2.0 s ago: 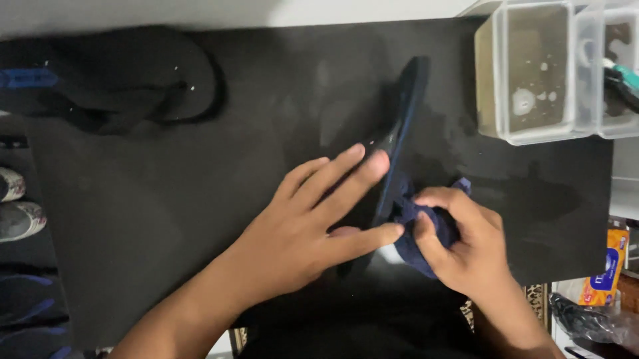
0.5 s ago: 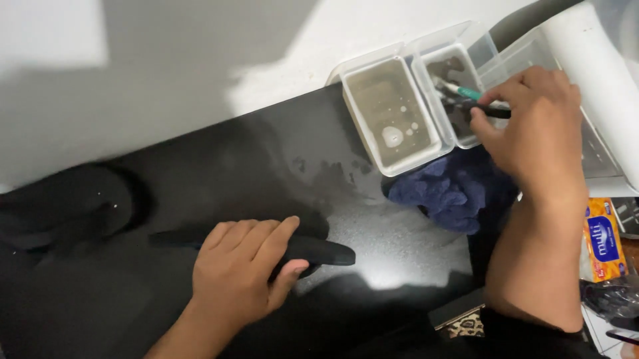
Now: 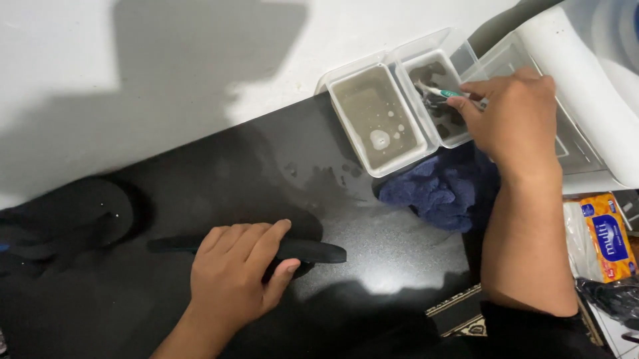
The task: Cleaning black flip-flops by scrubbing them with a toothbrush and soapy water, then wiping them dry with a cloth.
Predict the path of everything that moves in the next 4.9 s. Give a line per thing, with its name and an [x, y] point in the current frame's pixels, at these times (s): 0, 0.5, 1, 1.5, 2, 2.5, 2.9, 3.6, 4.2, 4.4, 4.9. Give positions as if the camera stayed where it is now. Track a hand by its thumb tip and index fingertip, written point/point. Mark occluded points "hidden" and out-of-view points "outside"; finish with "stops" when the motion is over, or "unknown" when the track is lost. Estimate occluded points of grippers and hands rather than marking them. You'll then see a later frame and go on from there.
black flip-flop: [255, 247] [252, 248] [248, 247] [245, 247] [245, 246] [245, 275] [243, 277] [250, 276] [251, 269] [249, 268] [244, 272]
white and green toothbrush: [459, 96] [480, 86] [474, 84] [428, 111] [450, 138] [421, 211] [364, 248] [357, 241] [344, 256] [347, 261] [351, 256]
left hand: [295, 258]/[287, 225] [296, 261]/[288, 228] [297, 256]/[283, 224] [294, 262]/[282, 225] [299, 257]/[274, 240] [305, 270]/[274, 251] [297, 263]/[271, 242] [296, 266]/[271, 247] [292, 256]/[272, 236] stops
right hand: [452, 101]/[466, 87] [493, 99]/[491, 85] [488, 98]/[483, 81] [440, 111]/[438, 107] [472, 155]/[462, 143] [428, 229]/[420, 207] [370, 263]/[358, 248] [362, 255]/[349, 254] [347, 267]/[337, 287] [349, 262]/[344, 281] [353, 274]/[339, 281]

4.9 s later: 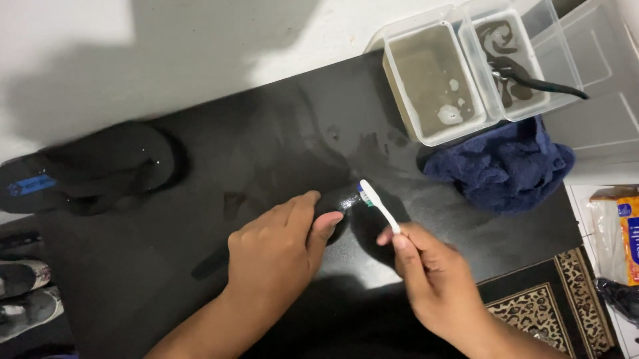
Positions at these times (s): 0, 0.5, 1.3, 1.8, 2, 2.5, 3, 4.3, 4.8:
white and green toothbrush: [393, 225] [390, 224] [387, 214] [399, 218] [379, 231] [385, 222] [381, 209] [404, 205] [572, 102]
right hand: [396, 243]/[379, 249] [402, 236]/[396, 219] [388, 221]/[379, 244] [399, 228]/[390, 234] [389, 247]/[378, 232] [399, 231]/[389, 224] [393, 218]/[376, 231] [413, 217]/[405, 210] [578, 117]/[587, 111]

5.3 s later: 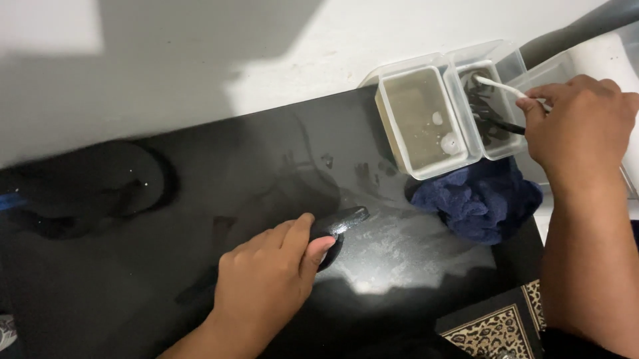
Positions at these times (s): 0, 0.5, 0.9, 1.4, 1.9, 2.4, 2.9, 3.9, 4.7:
white and green toothbrush: [521, 96] [494, 122] stops
black-handled brush: [505, 126] [501, 115] [531, 106] [534, 99] [439, 100] [435, 120] [493, 128] [407, 200] [405, 195]
left hand: [326, 243]/[304, 221] [328, 246]/[306, 224] [331, 250]/[308, 223] [336, 253]/[310, 225] [337, 252]/[310, 226] [336, 250]/[309, 227] [336, 252]/[309, 225] [318, 241]/[303, 235] [318, 240]/[302, 227]
right hand: [525, 99]/[534, 96] [502, 117]/[513, 113] [537, 123]/[546, 112] [544, 108]/[544, 101] [454, 105]/[452, 92] [455, 112]/[466, 130] [505, 137]/[514, 130] [437, 168]/[451, 218] [425, 172]/[452, 207]

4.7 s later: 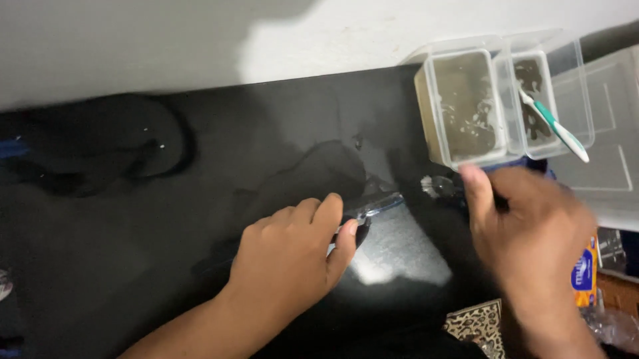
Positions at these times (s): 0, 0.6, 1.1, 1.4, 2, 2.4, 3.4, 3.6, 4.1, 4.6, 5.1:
black-handled brush: [454, 188] [429, 214] [455, 230] [449, 200] [421, 222] [441, 205] [437, 205] [411, 223] [413, 225] [424, 231] [414, 221]
right hand: [470, 166]/[493, 206] [397, 227]/[392, 219] [426, 254]/[417, 255] [455, 210]/[449, 208] [458, 237]/[424, 220] [481, 234]/[450, 200] [443, 220]/[440, 208] [441, 241]/[412, 228] [406, 225]/[402, 220] [456, 254]/[420, 235] [473, 270]/[428, 214]

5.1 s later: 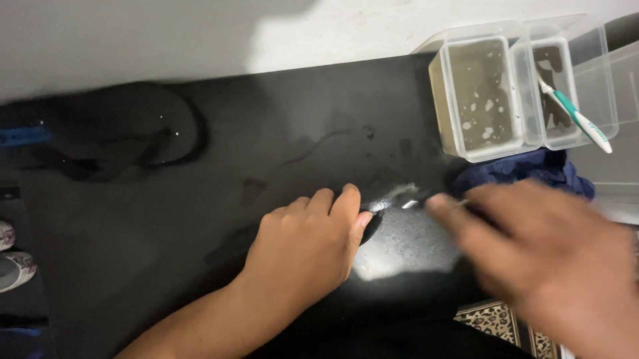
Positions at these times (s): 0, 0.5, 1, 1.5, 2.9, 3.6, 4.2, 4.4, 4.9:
black flip-flop: [313, 223] [316, 220] [316, 223] [301, 188] [278, 109] [305, 125] [345, 192] [343, 207] [344, 214]
dark blue cloth: [524, 174] [524, 174] [524, 174] [524, 174] [350, 215] [411, 156] [529, 198] [526, 220] [418, 214]
black-handled brush: [427, 203] [404, 205] [629, 119] [567, 123] [590, 116] stops
left hand: [363, 215]/[342, 208] [362, 216]/[347, 196] [368, 232]/[346, 191] [347, 195]/[335, 146] [297, 179]/[230, 65] [320, 191]/[270, 80] [344, 239]/[340, 150] [356, 252]/[373, 177] [375, 247]/[371, 201]
right hand: [486, 257]/[441, 199] [405, 216]/[404, 210] [622, 130]/[617, 104] [565, 131]/[571, 117] [278, 227]/[288, 201] [393, 177]/[416, 142] [515, 207]/[534, 183] [511, 236]/[526, 210] [409, 208]/[400, 193]

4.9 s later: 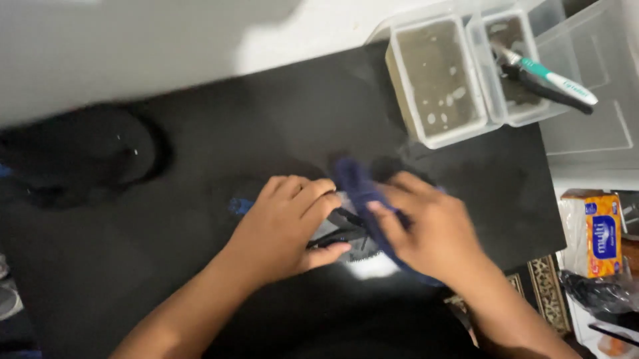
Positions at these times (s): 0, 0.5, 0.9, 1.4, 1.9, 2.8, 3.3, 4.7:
dark blue cloth: [377, 211] [387, 282] [400, 208] [348, 262] [363, 213] [473, 190] stops
white and green toothbrush: [545, 73] [545, 73] [545, 73] [545, 73] [545, 73] [545, 73] [545, 73] [499, 76]
left hand: [347, 246]/[336, 202] [349, 233]/[327, 198] [340, 256]/[316, 195] [339, 213]/[302, 187] [307, 199]/[301, 171] [317, 210]/[300, 164] [306, 195]/[299, 172] [313, 186]/[308, 174]
right hand: [374, 205]/[366, 190] [384, 294]/[365, 284] [399, 221]/[401, 184] [339, 289]/[327, 271] [352, 238]/[344, 206] [469, 214]/[483, 181] [550, 58]/[556, 55] [517, 79]/[515, 71]

